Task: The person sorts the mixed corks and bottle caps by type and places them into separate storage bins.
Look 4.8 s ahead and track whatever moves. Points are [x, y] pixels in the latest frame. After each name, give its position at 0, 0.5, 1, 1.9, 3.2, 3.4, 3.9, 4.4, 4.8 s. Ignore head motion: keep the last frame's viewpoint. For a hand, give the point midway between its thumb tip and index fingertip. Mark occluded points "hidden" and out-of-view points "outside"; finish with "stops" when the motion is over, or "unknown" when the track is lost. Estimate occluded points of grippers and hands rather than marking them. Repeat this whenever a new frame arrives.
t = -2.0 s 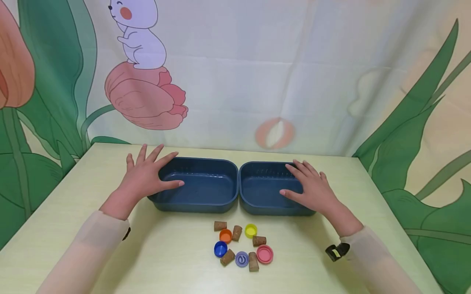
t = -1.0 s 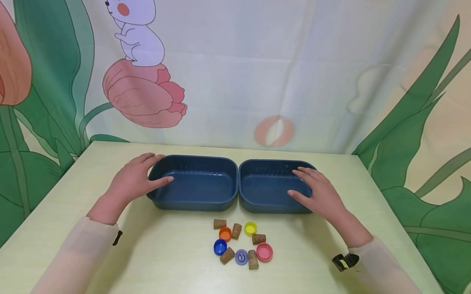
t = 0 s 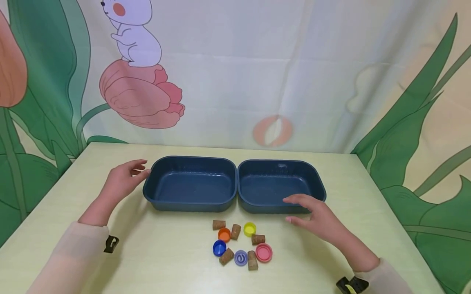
left hand: [153, 164] [153, 167] [152, 172] [153, 176] stops
right hand: [274, 203] [267, 218] [262, 229] [257, 238] [256, 242] [255, 242] [257, 243] [257, 242] [259, 240]

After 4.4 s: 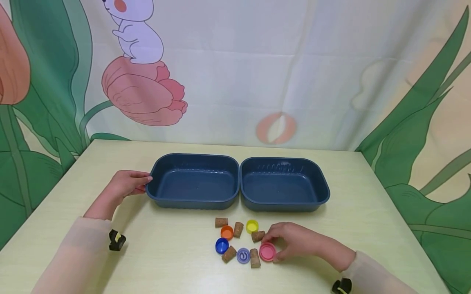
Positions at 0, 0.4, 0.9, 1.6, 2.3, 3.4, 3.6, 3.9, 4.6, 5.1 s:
pink bottle cap: [267, 252] [269, 250] [270, 245] [264, 216] [251, 179] [223, 153] [217, 150] [211, 147] [199, 147] [190, 153]
right hand: [260, 240] [261, 238] [263, 233] [256, 210] [245, 177] [220, 153] [214, 151] [210, 148] [199, 148] [191, 152]

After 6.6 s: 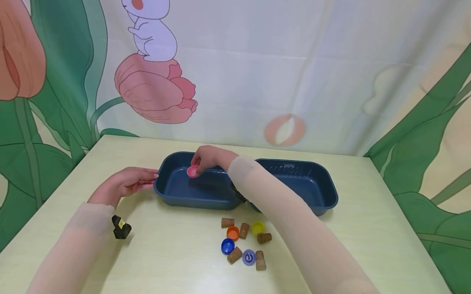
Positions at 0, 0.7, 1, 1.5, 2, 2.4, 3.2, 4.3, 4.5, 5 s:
pink bottle cap: [194, 171] [196, 179] [197, 181] stops
right hand: [193, 168] [195, 173] [196, 176] [198, 178] [199, 176] [200, 173] [207, 163] [232, 178] [240, 187] [254, 205]

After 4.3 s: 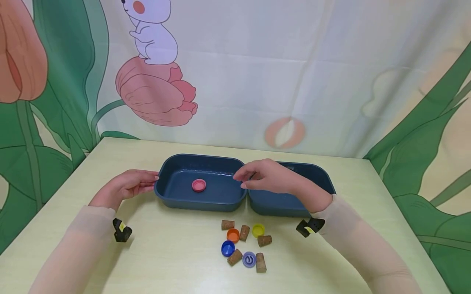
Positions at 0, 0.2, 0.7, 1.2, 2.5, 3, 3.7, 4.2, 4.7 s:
brown cork: [264, 240] [264, 240] [264, 240] [264, 240] [264, 240] [264, 240] [265, 240] [268, 237] [274, 226]
right hand: [233, 179] [240, 189] [254, 206] [262, 223] [260, 229] [259, 229] [259, 230] [262, 227] [268, 219]

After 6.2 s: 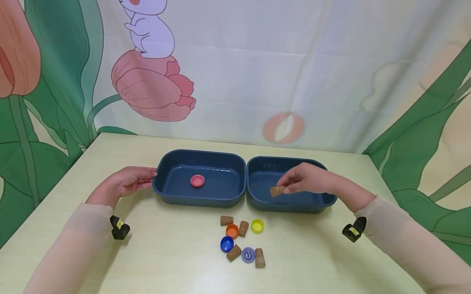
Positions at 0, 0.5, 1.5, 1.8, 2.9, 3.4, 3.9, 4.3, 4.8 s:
brown cork: [277, 190] [276, 177] [269, 167] [266, 168] [262, 173] [260, 176] [260, 179] stops
right hand: [271, 185] [270, 173] [263, 163] [260, 165] [256, 169] [254, 170] [254, 173] stops

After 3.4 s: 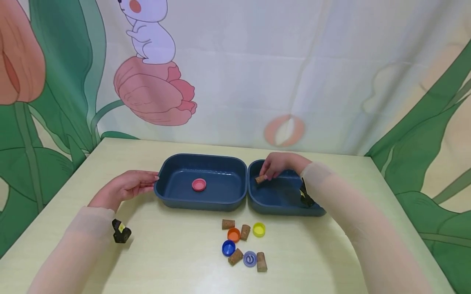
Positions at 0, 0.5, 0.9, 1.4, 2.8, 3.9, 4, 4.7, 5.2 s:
right hand: [255, 173] [256, 176] [256, 177] [255, 178] [262, 160] [277, 187] [276, 192] [271, 216] [268, 234]

